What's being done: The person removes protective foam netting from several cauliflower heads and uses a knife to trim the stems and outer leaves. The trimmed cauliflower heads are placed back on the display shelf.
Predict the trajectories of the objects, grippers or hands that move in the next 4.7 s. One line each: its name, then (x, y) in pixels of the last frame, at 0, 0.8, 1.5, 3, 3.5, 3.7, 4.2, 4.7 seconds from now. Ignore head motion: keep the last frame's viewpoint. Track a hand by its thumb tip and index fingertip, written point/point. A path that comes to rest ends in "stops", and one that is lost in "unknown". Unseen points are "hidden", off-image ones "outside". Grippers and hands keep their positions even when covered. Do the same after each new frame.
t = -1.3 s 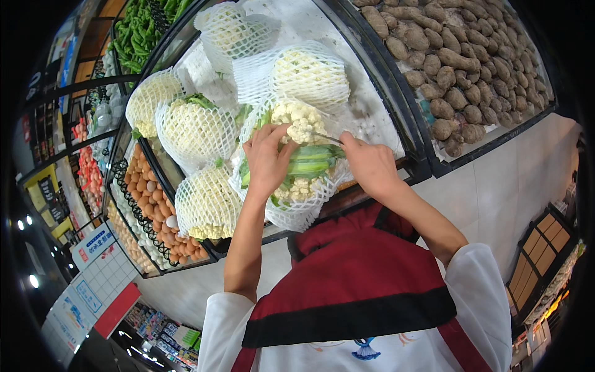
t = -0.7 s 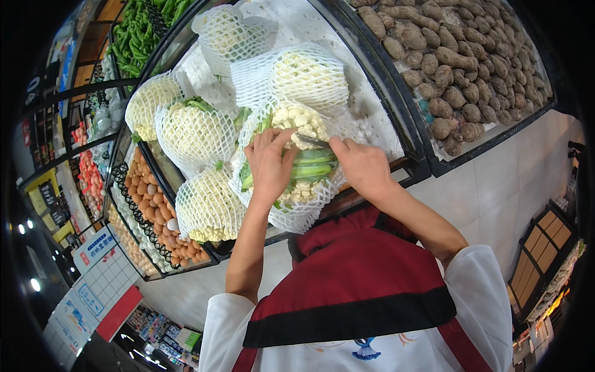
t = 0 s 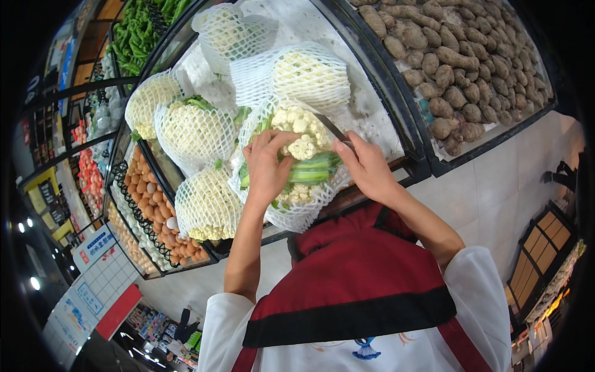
small knife: (337, 132) (318, 138) (319, 135) (353, 125) (304, 115) (300, 116) (300, 111) (371, 102)
left hand: (290, 160)/(296, 138) (297, 156)/(302, 136) (303, 150)/(304, 133) (347, 199)/(351, 185) (318, 175)/(304, 142) (315, 175)/(303, 142) (313, 171)/(300, 141) (286, 180)/(277, 151)
right hand: (334, 148)/(339, 147) (325, 148)/(327, 141) (326, 136)/(332, 134) (352, 122)/(343, 123) (314, 123)/(313, 116) (317, 122)/(313, 115) (320, 116)/(318, 112) (368, 113)/(370, 112)

